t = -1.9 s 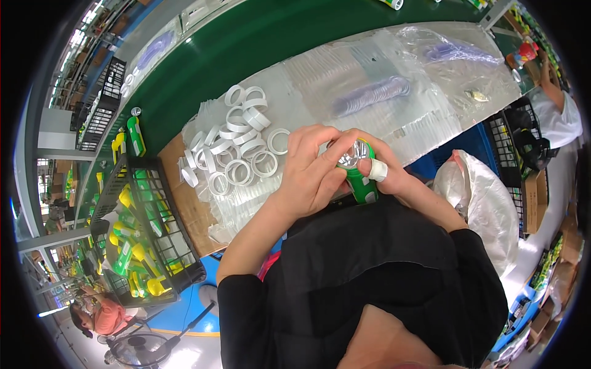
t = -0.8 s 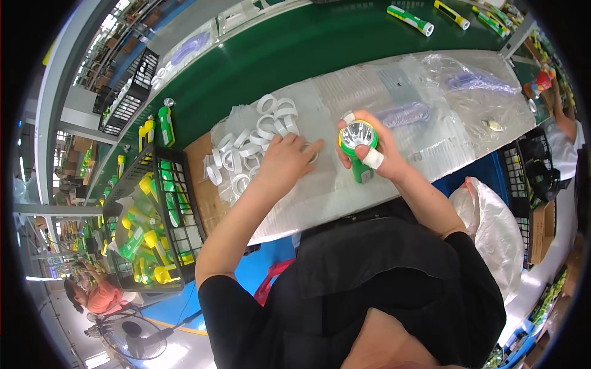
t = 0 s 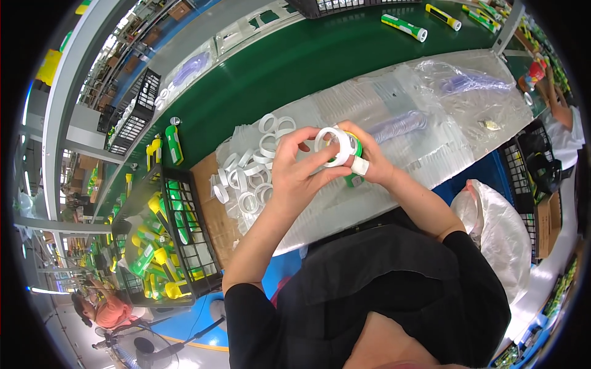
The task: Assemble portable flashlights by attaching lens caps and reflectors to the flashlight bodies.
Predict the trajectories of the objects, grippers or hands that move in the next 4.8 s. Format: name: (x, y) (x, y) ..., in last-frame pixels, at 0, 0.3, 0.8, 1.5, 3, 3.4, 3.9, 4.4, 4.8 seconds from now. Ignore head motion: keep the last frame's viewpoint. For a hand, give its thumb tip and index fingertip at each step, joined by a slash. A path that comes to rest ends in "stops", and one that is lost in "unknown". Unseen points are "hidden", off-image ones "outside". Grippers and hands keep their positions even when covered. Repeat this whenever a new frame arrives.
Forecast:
green and yellow flashlight: (352, 159) (351, 161) (359, 164) (360, 171) (349, 177) (341, 161) (366, 42) (370, 35) (370, 35)
green and yellow flashlight: (174, 145) (174, 145) (174, 145) (174, 145) (174, 145) (174, 145) (184, 132) (274, 88) (364, 196)
white plastic lens ring: (332, 147) (339, 152) (364, 147) (363, 160) (348, 172) (336, 161) (366, 52) (371, 46) (371, 46)
left hand: (345, 172)/(336, 145) (350, 179)/(342, 150) (364, 178)/(366, 150) (367, 181)/(364, 161) (370, 191)/(362, 154) (357, 169)/(334, 133) (201, 135)/(182, 131) (295, 116)/(275, 93) (345, 150)/(349, 130)
right hand: (336, 162)/(330, 134) (349, 165)/(333, 123) (376, 165)/(369, 137) (381, 168)/(370, 150) (344, 192)/(345, 169) (341, 162)/(330, 136) (378, 41)/(359, 31) (299, 87)/(302, 81) (358, 199)/(342, 166)

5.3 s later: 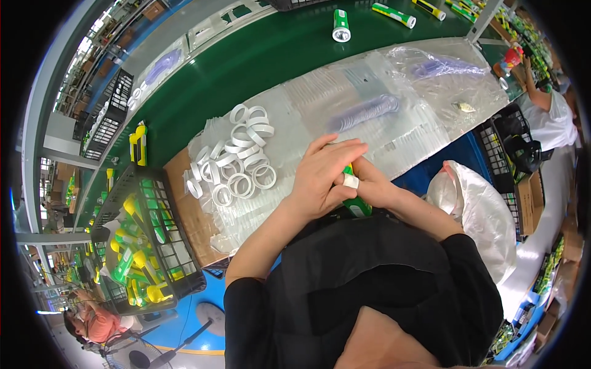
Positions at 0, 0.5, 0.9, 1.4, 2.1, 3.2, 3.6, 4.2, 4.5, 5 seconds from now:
green and yellow flashlight: (354, 192) (372, 175) (358, 176) (320, 178) (312, 139) (322, 151) (326, 142) (327, 147) (328, 145) (310, 99)
white plastic lens ring: hidden hidden hidden (230, 116) (239, 113) (316, 122) (333, 113) (336, 110) (340, 110) (341, 85)
clear round lens: hidden (332, 125) (334, 150) (326, 137) (314, 120) hidden hidden hidden hidden hidden
left hand: (360, 181)/(365, 150) (339, 136)/(331, 111) (339, 159)/(345, 133) (310, 149)/(313, 131) (249, 113)/(237, 101) (322, 147)/(319, 121) (341, 136)/(333, 112) (342, 134)/(335, 110) (342, 131)/(335, 107) (326, 123)/(313, 87)
right hand: (332, 177)/(326, 154) (376, 148)/(358, 137) (350, 156)/(333, 144) (320, 146)/(306, 137) (308, 130)/(301, 113) (334, 135)/(327, 104) (352, 125)/(339, 108) (338, 129)/(350, 97) (337, 122)/(342, 98) (310, 81)/(302, 69)

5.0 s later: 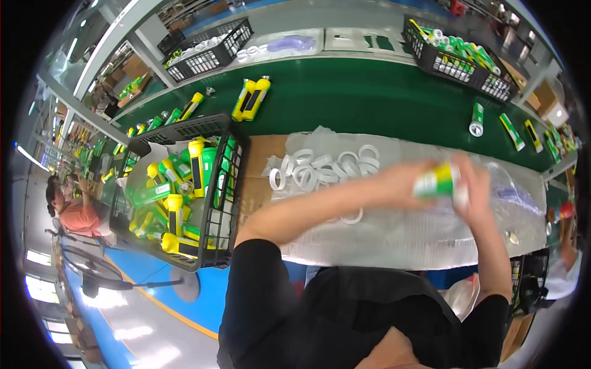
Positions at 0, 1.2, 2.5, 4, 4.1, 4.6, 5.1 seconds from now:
green and yellow flashlight: (438, 182) (469, 109) stops
green and yellow flashlight: (256, 99) (431, 219) (445, 256) (417, 205) (422, 207) (434, 215) (430, 216)
white plastic lens ring: (460, 184) (484, 135) stops
white plastic lens ring: hidden hidden hidden (421, 176) (424, 179) (444, 189) (444, 185)
left hand: (432, 204)/(435, 167) (413, 195)/(418, 166) (421, 211)/(429, 187) (405, 197)/(413, 179) (407, 199)/(417, 181) (433, 209)/(438, 187) (435, 205)/(439, 185)
right hand: (450, 171)/(445, 153) (436, 196)/(429, 182) (452, 228)/(441, 214) (412, 184)/(413, 164) (417, 186)/(422, 162) (448, 202)/(445, 183) (439, 188)/(455, 180)

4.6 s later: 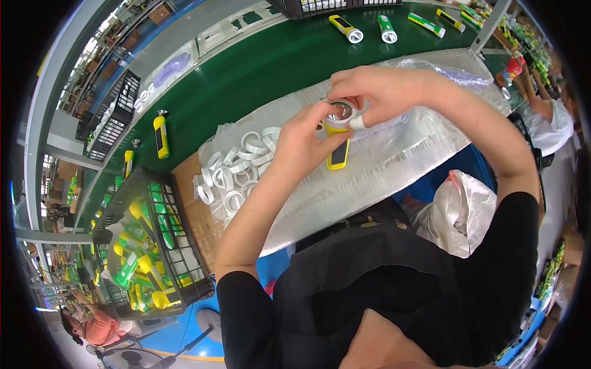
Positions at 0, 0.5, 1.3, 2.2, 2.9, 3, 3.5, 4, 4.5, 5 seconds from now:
green and yellow flashlight: (338, 143) (339, 146) (338, 148) (322, 141) (325, 34) (320, 32) (335, 28) stops
green and yellow flashlight: (162, 137) (162, 137) (162, 137) (162, 137) (169, 125) (177, 112) (341, 130) (377, 197) (397, 178) (365, 181)
white plastic lens ring: (341, 112) (341, 109) (344, 116) (343, 96) (341, 43) (331, 42) (350, 34) stops
clear round lens: hidden hidden hidden hidden hidden hidden hidden hidden (345, 136) (349, 153)
left hand: (349, 136)/(340, 113) (351, 132)/(342, 111) (350, 131)/(346, 110) (345, 161)/(342, 119) (182, 129)/(165, 122) (190, 120)/(174, 112) (322, 137)/(312, 105) (359, 160)/(373, 154) (350, 144)/(345, 119) (343, 161)/(354, 142)
right hand: (361, 121)/(347, 105) (344, 114)/(360, 96) (347, 128)/(351, 99) (351, 111)/(341, 87) (337, 37)/(345, 28) (329, 44)/(333, 31) (336, 117)/(328, 105) (352, 183)/(345, 162) (389, 149)/(374, 139) (353, 158)/(335, 150)

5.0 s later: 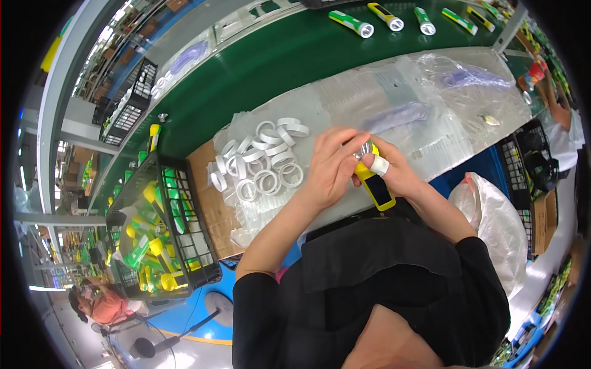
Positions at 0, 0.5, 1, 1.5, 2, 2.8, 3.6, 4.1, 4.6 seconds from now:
green and yellow flashlight: (374, 180) (347, 135) (329, 110) (328, 120) (340, 125) (340, 134) (345, 139) (347, 136) (347, 141)
white plastic lens ring: hidden hidden (285, 115) (312, 96) (333, 100) (345, 95) (357, 100) (358, 93) (361, 99)
clear round lens: (360, 149) (351, 109) (335, 96) hidden hidden hidden hidden hidden hidden
left hand: (354, 157)/(366, 137) (282, 109)/(281, 97) (286, 127)/(286, 117) (321, 119)/(316, 103) (332, 125)/(334, 104) (356, 116)/(345, 96) (363, 118)/(352, 97) (366, 115)/(358, 94) (365, 118)/(354, 99)
right hand: (364, 154)/(347, 144) (354, 111)/(337, 104) (329, 105)/(324, 90) (320, 116)/(314, 95) (343, 118)/(336, 87) (349, 102)/(361, 78) (357, 108)/(360, 85) (357, 102)/(366, 82) (353, 113)/(361, 84)

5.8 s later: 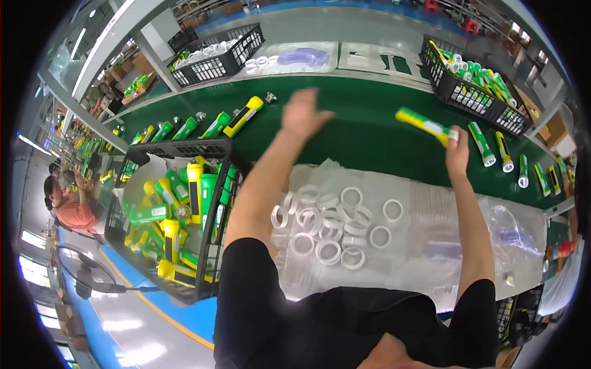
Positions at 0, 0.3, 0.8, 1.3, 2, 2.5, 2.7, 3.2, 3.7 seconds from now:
green and yellow flashlight: (428, 126) (452, 133) (465, 139) stops
green and yellow flashlight: (243, 116) (241, 121) (429, 196) (428, 314) (431, 320) (449, 318) (444, 319) (424, 307) (444, 277)
white plastic lens ring: (453, 138) (461, 148) (474, 156) stops
clear round lens: hidden hidden hidden hidden hidden (425, 244) (431, 275) (432, 254) (433, 231)
left hand: (330, 117)/(317, 92) (249, 119)/(242, 110) (408, 189)/(408, 163) (440, 266)/(450, 252) (436, 294)/(445, 285) (422, 255)/(432, 234) (426, 278)/(445, 263) (419, 274)/(434, 263) (396, 212)/(395, 202)
right hand: (452, 135)/(455, 130) (459, 146)/(469, 144) (413, 167)/(411, 154) (411, 308)/(411, 274) (423, 289)/(424, 269) (449, 287)/(441, 269) (442, 291)/(432, 268) (416, 273)/(413, 251) (426, 238)/(425, 218)

